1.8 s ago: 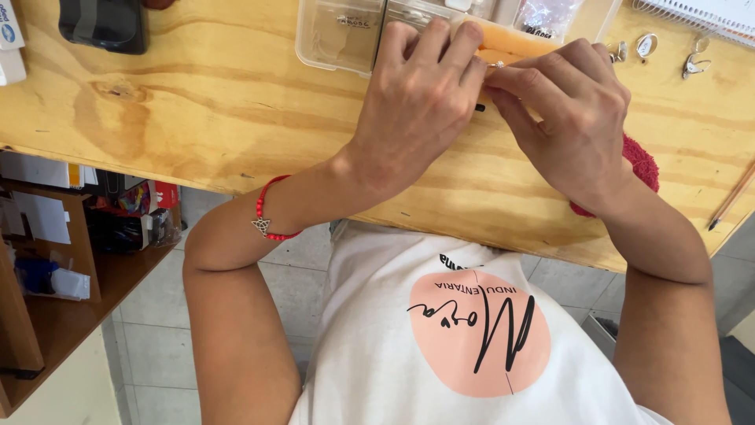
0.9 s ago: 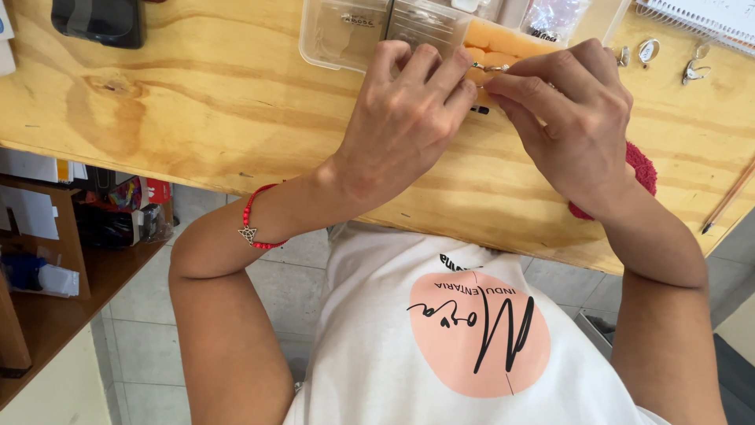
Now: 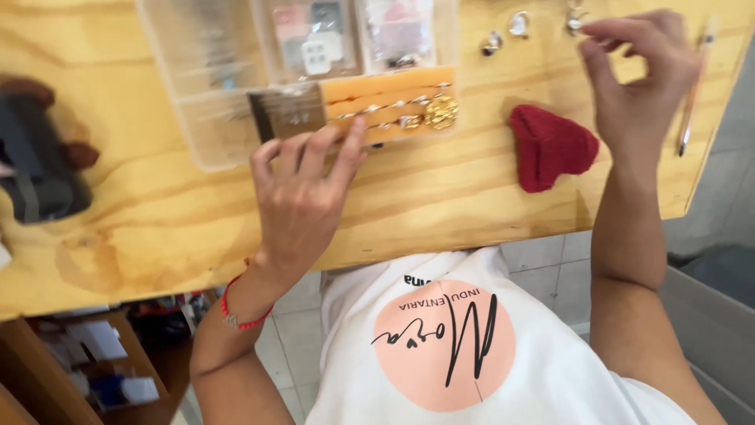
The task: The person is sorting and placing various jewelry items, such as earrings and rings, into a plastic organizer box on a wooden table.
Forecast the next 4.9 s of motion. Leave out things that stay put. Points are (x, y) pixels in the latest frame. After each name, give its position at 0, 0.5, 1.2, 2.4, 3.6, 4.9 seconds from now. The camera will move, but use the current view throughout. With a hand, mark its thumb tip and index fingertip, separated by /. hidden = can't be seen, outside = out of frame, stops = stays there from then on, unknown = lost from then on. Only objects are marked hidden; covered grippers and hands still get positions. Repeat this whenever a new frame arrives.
wide silver band ring: (519, 24) (492, 81) (438, 195) (418, 176) (382, 95) hidden
left hand: (363, 141)/(361, 117) (367, 186)/(364, 169) (429, 200)/(421, 191) (401, 182)/(403, 169) (400, 129)/(370, 101) (377, 85)/(358, 91)

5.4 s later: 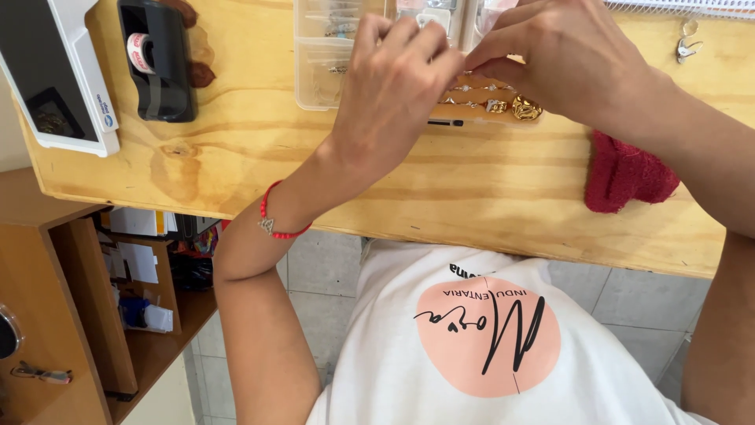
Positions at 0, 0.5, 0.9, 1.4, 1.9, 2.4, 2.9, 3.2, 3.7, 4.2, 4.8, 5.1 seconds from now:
ring with a dark purple stone: (588, 57) (588, 57) (588, 57) (588, 57) (585, 38) (444, 74) (438, 75) (441, 76) (444, 68) (435, 83) stops
silver leaf-shaped ring: (685, 50) (685, 50) (685, 50) (685, 50) (685, 50) (685, 50) (685, 50) (685, 50) (685, 50) (685, 50) (514, 235) (497, 239)
left hand: (443, 56)/(443, 67) (442, 50)/(450, 71) (448, 44)/(454, 67) (460, 57)/(452, 65) (431, 67)/(422, 58) (437, 110)/(411, 88) (436, 106)/(411, 89) (443, 111)/(422, 84) (443, 110)/(446, 57) (417, 171)/(412, 106) (490, 223)/(502, 200) (481, 225)/(487, 207)
right hand: (473, 69)/(470, 67) (495, 57)/(501, 59) (576, 49)/(590, 59) (642, 51)/(649, 54) (586, 40)/(596, 34) (447, 58)/(449, 67) (463, 57)/(460, 63) (461, 62)/(467, 53) (629, 33)/(666, 65) (706, 61)/(716, 47) (517, 231)/(515, 218) (495, 220)/(489, 215)

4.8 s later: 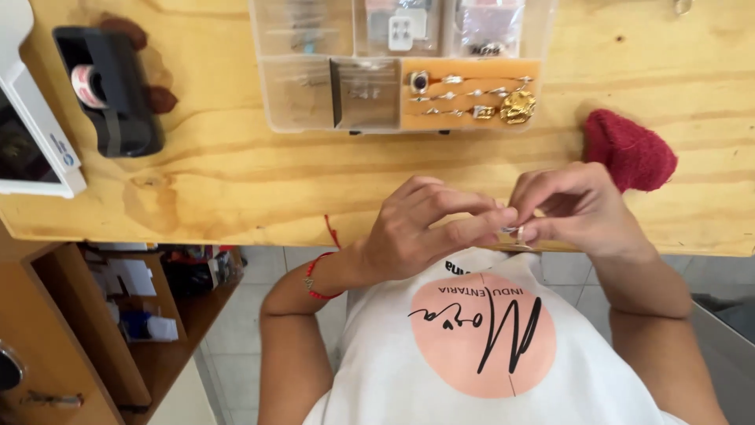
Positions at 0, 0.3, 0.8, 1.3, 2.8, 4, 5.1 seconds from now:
silver leaf-shaped ring: (516, 233) (498, 237) (498, 208) (501, 192) (546, 62) (506, 85) (492, 77)
left hand: (492, 235)/(504, 214) (484, 238)/(489, 221) (489, 206)/(487, 191) (469, 185)/(488, 181) (497, 160)/(474, 92) (472, 128)/(464, 96) (484, 126)/(467, 79)
right hand: (521, 238)/(517, 224) (496, 223)/(489, 218) (499, 200)/(496, 191) (504, 191)/(505, 181) (523, 70)/(555, 50) (500, 80)/(496, 73) (502, 69)/(493, 70)

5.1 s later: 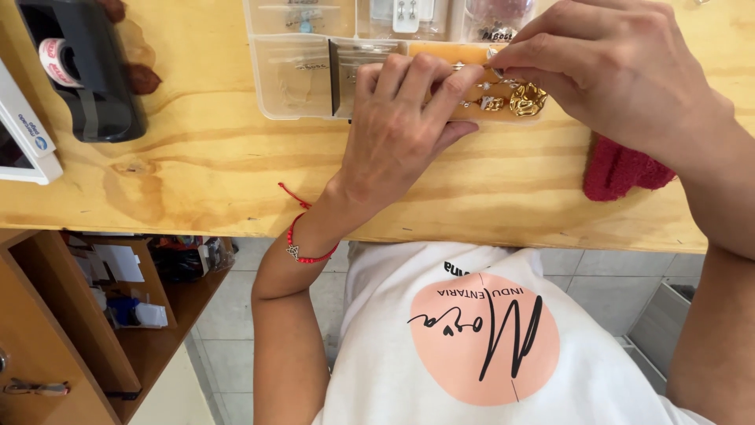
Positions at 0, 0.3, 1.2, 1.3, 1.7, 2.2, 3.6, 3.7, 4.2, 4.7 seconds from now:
thin ring with a small white bead: hidden hidden hidden (657, 6) (524, 49) (506, 61) (505, 63) (520, 53) (506, 60) (506, 71)
left hand: (486, 117)/(470, 65) (481, 122)/(481, 56) (508, 149)/(502, 92) (519, 154)/(511, 85) (493, 115)/(511, 63) (493, 72)/(507, 66) (489, 34)/(507, 17) (517, 54)/(499, 47) (509, 105)/(502, 74) (512, 95)/(504, 77)
right hand: (509, 56)/(498, 56) (522, 49)/(495, 65) unknown

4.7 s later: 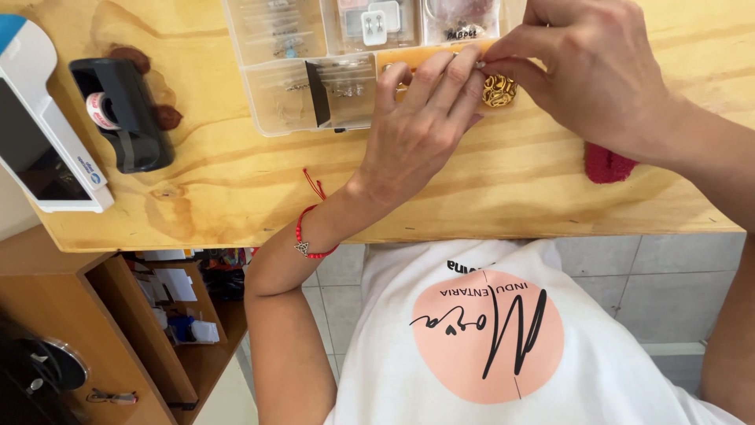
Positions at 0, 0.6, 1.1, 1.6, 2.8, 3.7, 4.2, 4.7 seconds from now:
thin ring with a small white bead: (480, 64) (479, 65) (486, 56) (508, 46) (479, 64) hidden hidden hidden
left hand: (482, 85)/(473, 69) (460, 32)/(468, 26) (451, 30)/(459, 37) (483, 99)/(465, 76) (484, 102)/(468, 79) (454, 71)/(473, 57) (464, 71)/(487, 65) (481, 65)/(469, 46)
right hand: (487, 51)/(493, 55) (488, 54)/(496, 57) (486, 51)/(499, 54) (512, 34)/(525, 42) (492, 43)/(485, 56) (514, 53)/(504, 55) (622, 54)/(639, 49) (644, 52)/(664, 31)

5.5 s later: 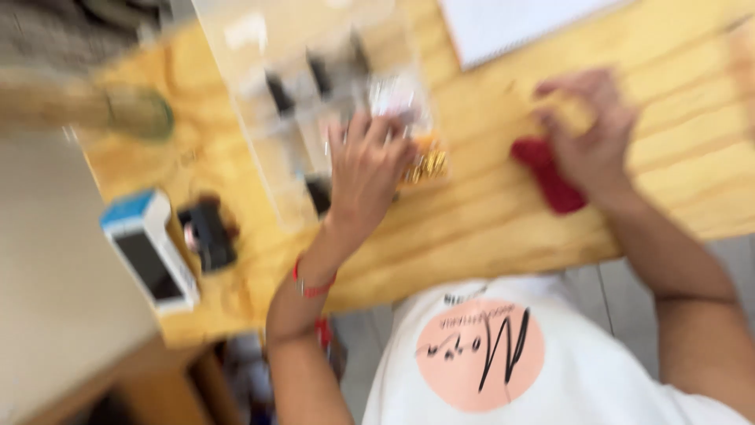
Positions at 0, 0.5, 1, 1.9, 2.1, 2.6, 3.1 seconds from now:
clear plastic organizer box with hinged lid: (342, 130) (342, 130) (342, 130) (342, 130) (342, 130) (328, 102) (325, 113)
left hand: (413, 148)/(402, 156) (355, 186)/(342, 168) (373, 245)/(370, 226) (311, 264)/(307, 221) (314, 263)/(304, 222) (295, 280)/(285, 245) (285, 263)/(276, 228)
right hand: (538, 105)/(546, 96) (572, 84)/(577, 73) (448, 133)/(426, 138) (443, 127)/(449, 125) unknown

